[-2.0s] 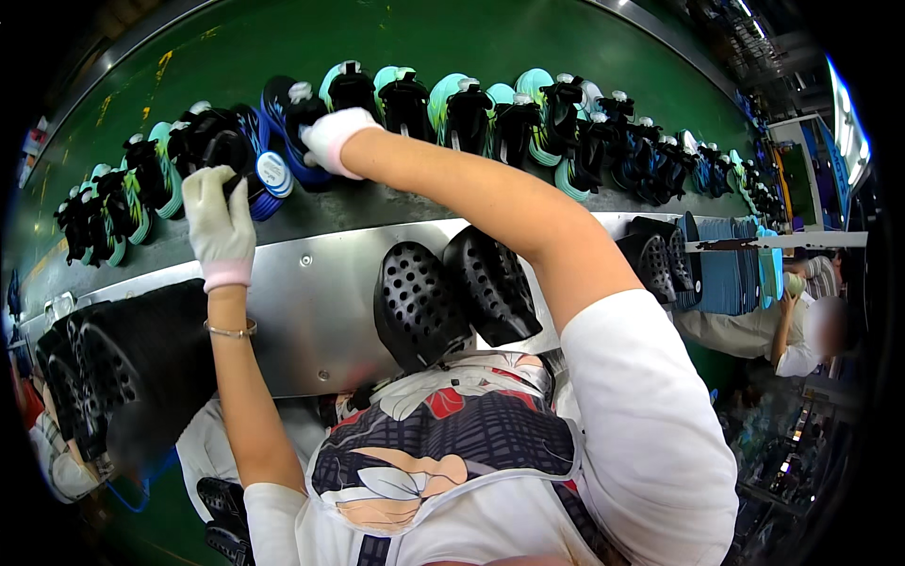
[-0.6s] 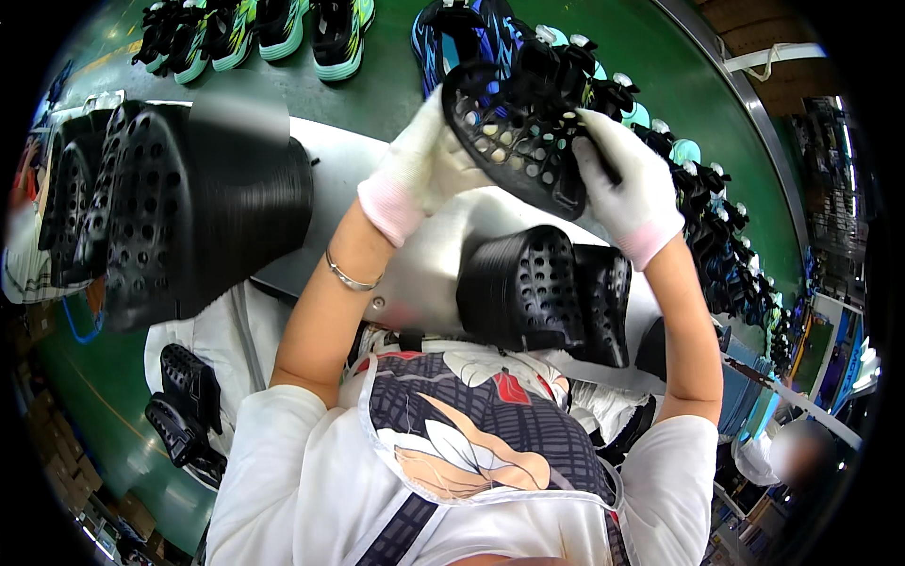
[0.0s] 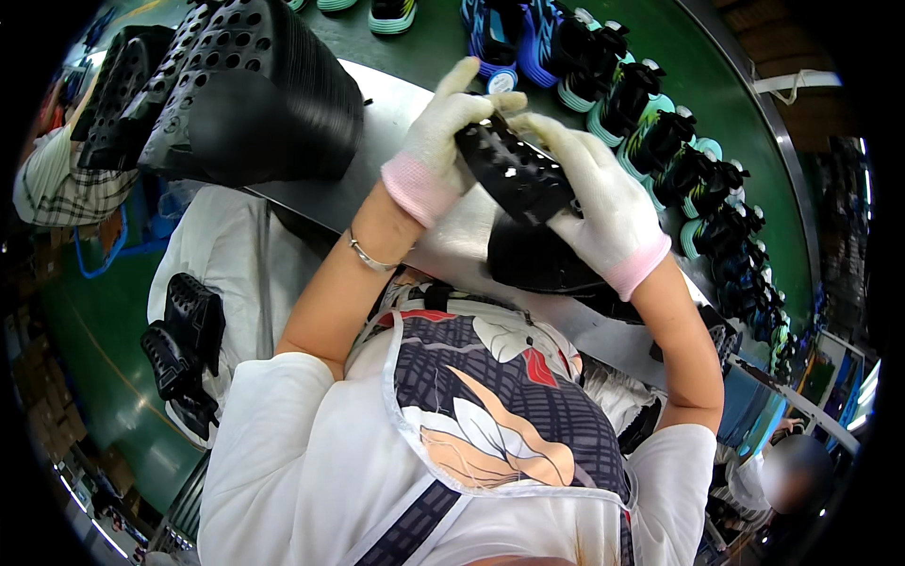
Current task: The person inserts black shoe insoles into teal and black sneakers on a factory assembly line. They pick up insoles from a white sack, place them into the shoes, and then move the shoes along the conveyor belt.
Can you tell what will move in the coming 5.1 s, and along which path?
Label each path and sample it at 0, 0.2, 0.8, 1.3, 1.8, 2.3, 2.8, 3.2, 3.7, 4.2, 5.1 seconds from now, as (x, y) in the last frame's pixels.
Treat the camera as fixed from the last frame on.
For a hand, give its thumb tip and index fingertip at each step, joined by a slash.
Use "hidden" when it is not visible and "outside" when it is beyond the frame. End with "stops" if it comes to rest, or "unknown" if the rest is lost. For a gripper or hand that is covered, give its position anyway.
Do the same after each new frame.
black perforated shoe insert: (515, 170) (456, 177) (449, 217) stops
black perforated shoe insert: (581, 234) (581, 234) (582, 226) (605, 229) (480, 71) (486, 21) hidden hidden hidden hidden hidden
blue and black sneaker with round tag: (492, 35) (492, 35) (492, 35) (492, 35) (492, 35) (453, 25) outside (428, 0) (421, 1) (383, 0) (383, 0)
blue and black sneaker: (543, 42) (543, 42) (543, 42) (543, 42) (543, 42) (543, 42) (543, 42) (543, 42) (543, 42) outside (423, 11)
teal and black sneaker: (591, 65) (591, 65) (591, 65) (591, 65) (591, 65) (591, 65) (591, 65) (591, 65) (558, 46) (526, 31) (538, 38)
left hand: (477, 101)/(476, 68) (442, 112)/(454, 85) (455, 133)/(461, 115) (463, 114)/(457, 99) (454, 11)/(475, 23) outside (438, 18)/(432, 18) (467, 54)/(454, 54) (452, 42)/(440, 44) (470, 38)/(459, 31) (552, 109)/(548, 67)
right hand: (561, 185)/(541, 122) (664, 190)/(664, 159) (597, 281)/(612, 244) (630, 299)/(664, 261) (487, 82)/(508, 77) (504, 20)/(530, 35) (460, 17)/(466, 12) (437, 13)/(458, 4) (434, 7)/(433, 0) (537, 87)/(540, 56) (604, 187)/(605, 155)

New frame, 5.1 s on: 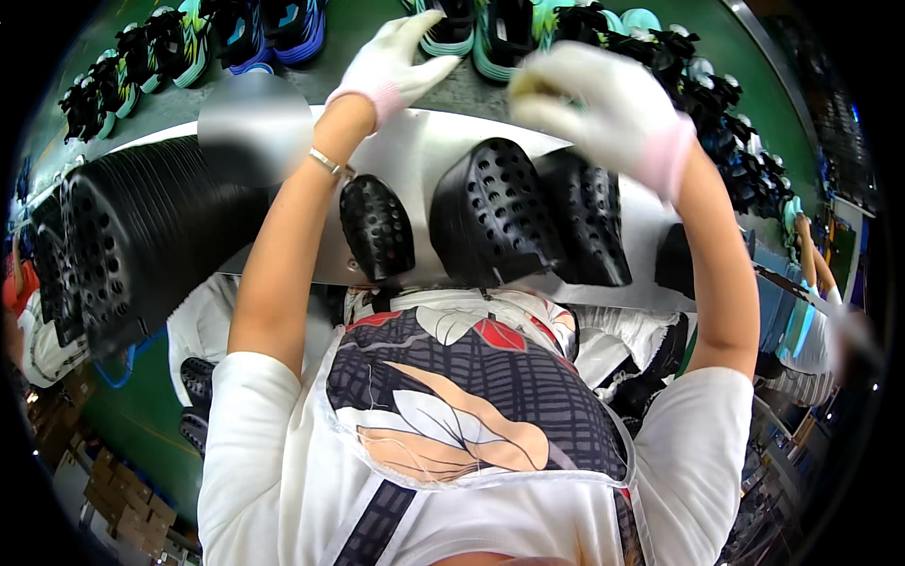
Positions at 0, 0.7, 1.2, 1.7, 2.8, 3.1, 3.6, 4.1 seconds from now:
black perforated shoe insert: (508, 208) (476, 177) (421, 56) hidden hidden hidden hidden hidden
black perforated shoe insert: (594, 219) (594, 219) (594, 219) (594, 219) (594, 219) (594, 219) (594, 219) (593, 200)
teal and black sneaker: (447, 25) (447, 25) (447, 25) outside (393, 1) (400, 7) (336, 20) (336, 20)
left hand: (453, 59)/(436, 13) (379, 54)/(389, 33) outside (451, 39)/(437, 28) (441, 49)/(426, 52) (426, 37)/(414, 33) (407, 41)/(398, 21) (486, 71)/(494, 53)
right hand: (529, 137)/(524, 96) (536, 242)/(540, 198) (416, 77)/(452, 57) outside outside outside (607, 278)/(617, 238) (614, 287)/(650, 242)

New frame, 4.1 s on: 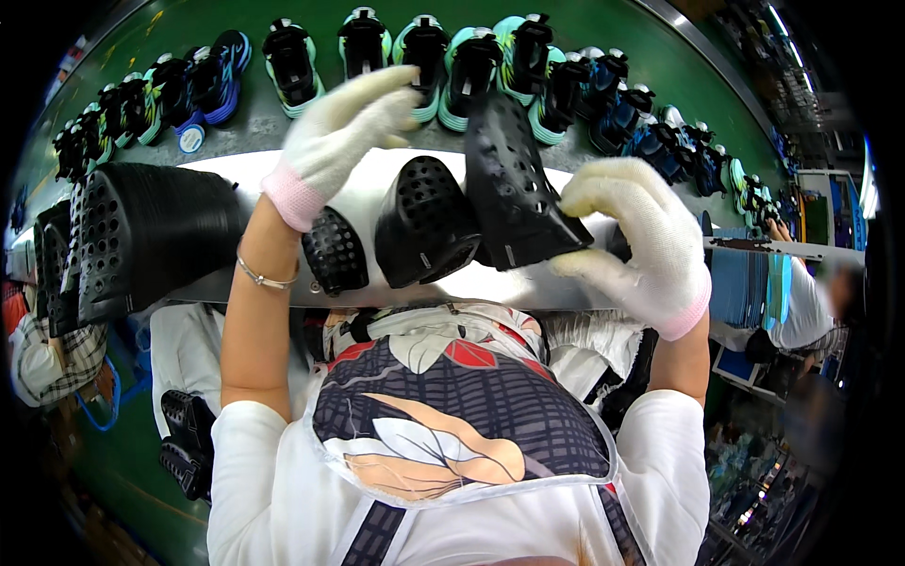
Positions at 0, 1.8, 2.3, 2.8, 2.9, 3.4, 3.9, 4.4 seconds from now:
black perforated shoe insert: (431, 216) (431, 216) (431, 216) (435, 216) (437, 216) (452, 213) (393, 154) (341, 120)
teal and black sneaker: (363, 42) (356, 59) (353, 85) (312, 60) stops
left hand: (401, 93)/(415, 83) (384, 105)/(371, 107) (358, 87)/(352, 74) (363, 143)/(358, 122) (370, 152)/(370, 133) (374, 155)/(375, 136) (313, 93)/(387, 96) (300, 73)/(327, 80)
right hand: (559, 264)/(578, 205) (375, 68)/(373, 59) (414, 115)/(428, 113) (475, 254)/(482, 224) (474, 253)/(470, 218) (483, 267)/(499, 225) (447, 210)/(469, 167) (351, 143)/(393, 131)

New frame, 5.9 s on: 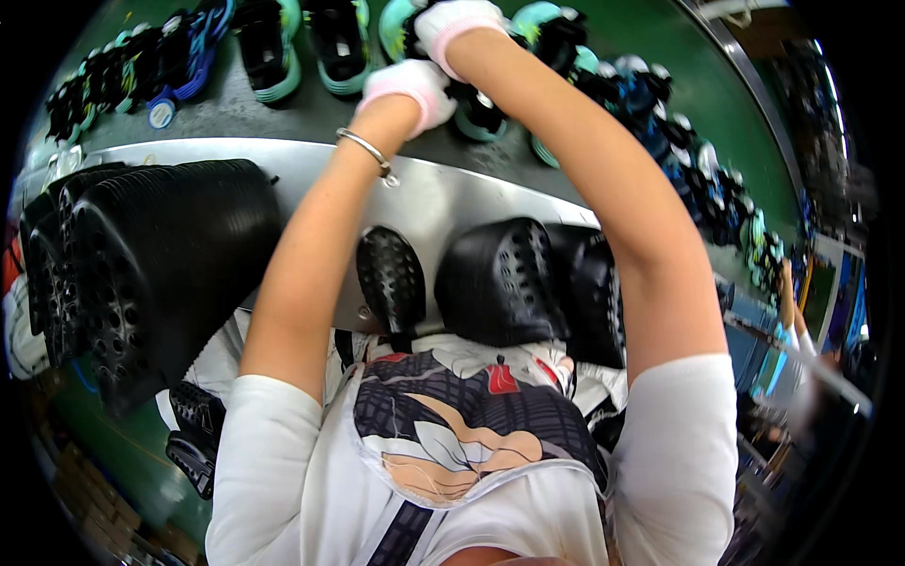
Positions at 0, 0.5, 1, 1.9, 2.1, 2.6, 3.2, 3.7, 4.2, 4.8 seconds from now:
black perforated shoe insert: (390, 280) (390, 280) (390, 280) (390, 280) (390, 280) (390, 280) (390, 280) (403, 282) (402, 241) (533, 114)
black perforated shoe insert: (605, 294) (605, 294) (594, 278) (454, 106) (448, 91) hidden hidden hidden hidden hidden
teal and black sneaker: (410, 40) (405, 52) (326, 31) stops
teal and black sneaker: (481, 110) (481, 110) (481, 110) (481, 110) (481, 110) (438, 31) (435, 52) (409, 41) stops
left hand: (454, 101)/(440, 85) (425, 78)/(412, 39) (454, 139)/(450, 106) (435, 78)/(465, 68) (452, 72)/(454, 77) (467, 101)/(452, 91) (460, 96)/(446, 82) (407, 243)/(370, 213) (324, 94)/(386, 78) (452, 54)/(459, 57)
right hand: (441, 57)/(440, 42) (615, 334)/(627, 303) (593, 322)/(613, 298) (484, 162)/(521, 141) (487, 121)/(516, 124) (447, 46)/(475, 46) (429, 39)/(446, 35) (478, 221)/(493, 197) (440, 264)/(473, 197) (542, 137)/(565, 142)

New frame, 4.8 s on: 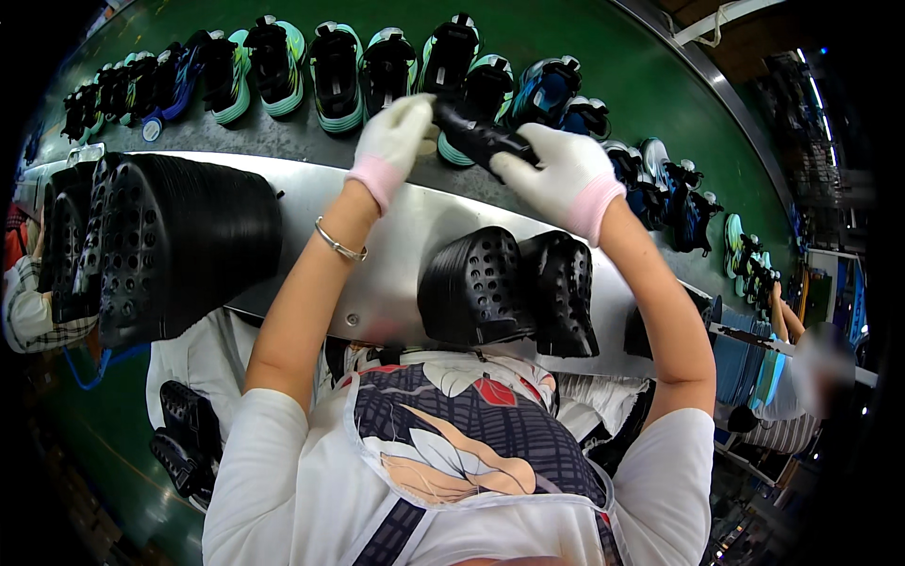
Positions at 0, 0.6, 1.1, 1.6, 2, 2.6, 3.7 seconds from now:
black perforated shoe insert: (496, 284) (496, 284) (496, 284) (496, 284) (496, 284) (496, 284) (528, 298)
teal and black sneaker: (450, 55) (450, 55) (450, 55) (450, 55) (451, 70) (471, 112) (460, 107)
navy sneaker with pale toe: (544, 91) (544, 91) (544, 91) (538, 81) (532, 100) (568, 137) (568, 137)
left hand: (427, 100)/(435, 104) (506, 159)/(496, 151) (486, 157)/(479, 150) (479, 137)/(468, 99) (445, 115)/(440, 105) (478, 145)/(476, 116) (450, 168)/(446, 152)
right hand: (498, 161)/(523, 167) (491, 108)/(505, 106) (491, 125)/(490, 115) (500, 99)/(519, 93) (521, 145)/(523, 132) (573, 292)/(579, 267) (551, 348)/(567, 313)

